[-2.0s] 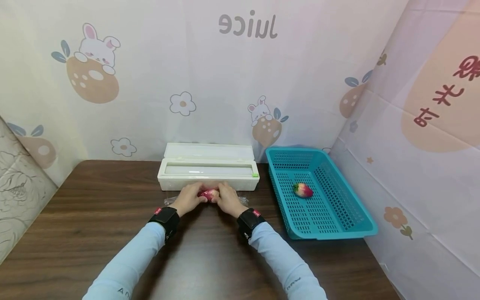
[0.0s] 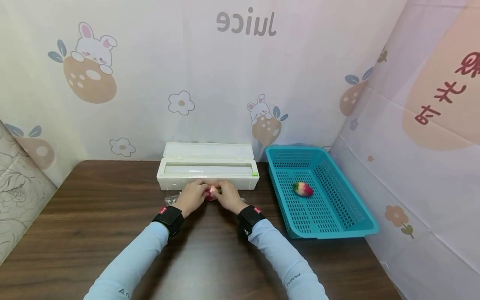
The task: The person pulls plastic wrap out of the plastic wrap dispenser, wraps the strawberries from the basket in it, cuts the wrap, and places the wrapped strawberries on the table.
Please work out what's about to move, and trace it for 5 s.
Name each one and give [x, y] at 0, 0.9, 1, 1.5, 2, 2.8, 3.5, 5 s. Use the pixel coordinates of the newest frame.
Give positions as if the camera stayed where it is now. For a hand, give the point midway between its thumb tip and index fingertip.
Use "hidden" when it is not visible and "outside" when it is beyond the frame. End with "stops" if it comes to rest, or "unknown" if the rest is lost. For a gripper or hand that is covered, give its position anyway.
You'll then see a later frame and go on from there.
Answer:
clear plastic wrap sheet: [210, 193] [207, 203] [207, 204] [208, 202] [218, 196] stops
left hand: [215, 191] [216, 194] [217, 196] [227, 208] [243, 196] [263, 177] [261, 178] [248, 175]
right hand: [219, 191] [257, 170] [259, 173] [257, 179] [258, 181] [259, 180] [258, 180] [253, 177]

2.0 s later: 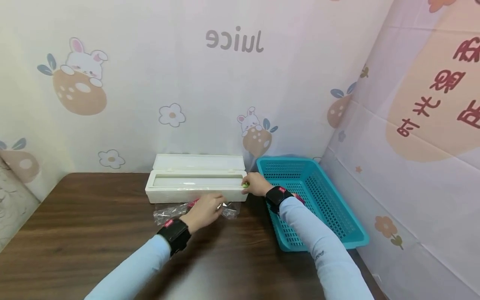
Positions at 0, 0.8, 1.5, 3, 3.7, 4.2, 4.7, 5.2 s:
left hand: [233, 207] [253, 187] [251, 188] [238, 186] [233, 185] [223, 186] [213, 186] [209, 186]

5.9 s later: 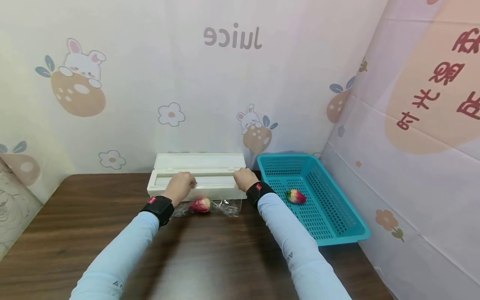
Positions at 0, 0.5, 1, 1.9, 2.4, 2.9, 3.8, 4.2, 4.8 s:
red and cream strawberry: [200, 206] [200, 206] [200, 206] [200, 206] [200, 206] [202, 205] [203, 210] [198, 221] [201, 231]
clear plastic wrap sheet: [202, 207] [202, 207] [202, 207] [202, 207] [202, 207] [198, 210] [199, 216] [192, 225] [194, 234]
left hand: [200, 185] [181, 186] [171, 186] [159, 187] [195, 199] [211, 204] [211, 211] [206, 222] [209, 232]
right hand: [247, 183] [247, 183] [247, 183] [247, 184] [247, 185] [249, 188] [232, 201] [233, 227] [243, 222]

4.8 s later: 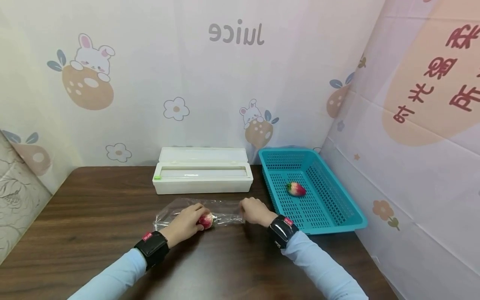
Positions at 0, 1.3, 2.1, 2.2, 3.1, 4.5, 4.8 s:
red and cream strawberry: [205, 220] [214, 233] [209, 229] [208, 229] [207, 231] [211, 223] [209, 223]
clear plastic wrap sheet: [204, 213] [211, 230] [209, 227] [209, 227] [205, 230] [209, 223] [209, 223]
left hand: [212, 221] [221, 232] [219, 225] [218, 225] [203, 234] [216, 225] [216, 224]
right hand: [246, 213] [215, 220] [218, 233] [218, 233] [216, 232] [217, 219] [217, 225]

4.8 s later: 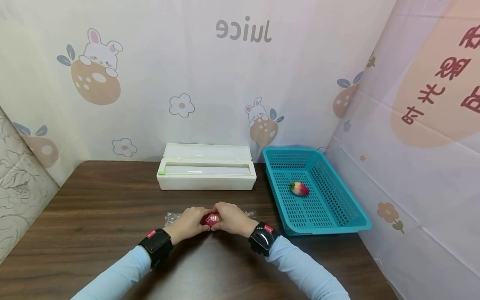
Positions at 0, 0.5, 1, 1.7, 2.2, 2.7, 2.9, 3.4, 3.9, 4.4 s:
red and cream strawberry: [211, 219] [211, 218] [212, 217] [212, 217] [215, 220] [216, 224] [214, 220] [212, 214] [208, 212] [202, 215]
clear plastic wrap sheet: [211, 219] [211, 218] [210, 217] [212, 217] [212, 219] [212, 223] [210, 219] [209, 214] [208, 211] [201, 214]
left hand: [218, 221] [215, 218] [215, 220] [216, 220] [201, 216] [190, 220] [191, 215] [209, 199] [203, 198] [200, 201]
right hand: [219, 222] [220, 218] [219, 214] [218, 219] [222, 222] [222, 226] [221, 222] [218, 216] [215, 214] [210, 216]

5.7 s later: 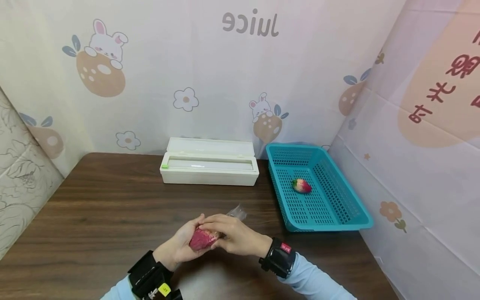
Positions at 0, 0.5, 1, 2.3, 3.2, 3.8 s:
red and cream strawberry: [203, 238] [210, 247] [210, 237] [215, 237] [210, 219] [201, 214]
clear plastic wrap sheet: [207, 235] [214, 243] [216, 223] [220, 226] [217, 212] [208, 209]
left hand: [219, 220] [223, 229] [218, 225] [223, 222] [226, 216] [215, 211]
right hand: [211, 239] [219, 246] [233, 197] [234, 190] [240, 186] [234, 192]

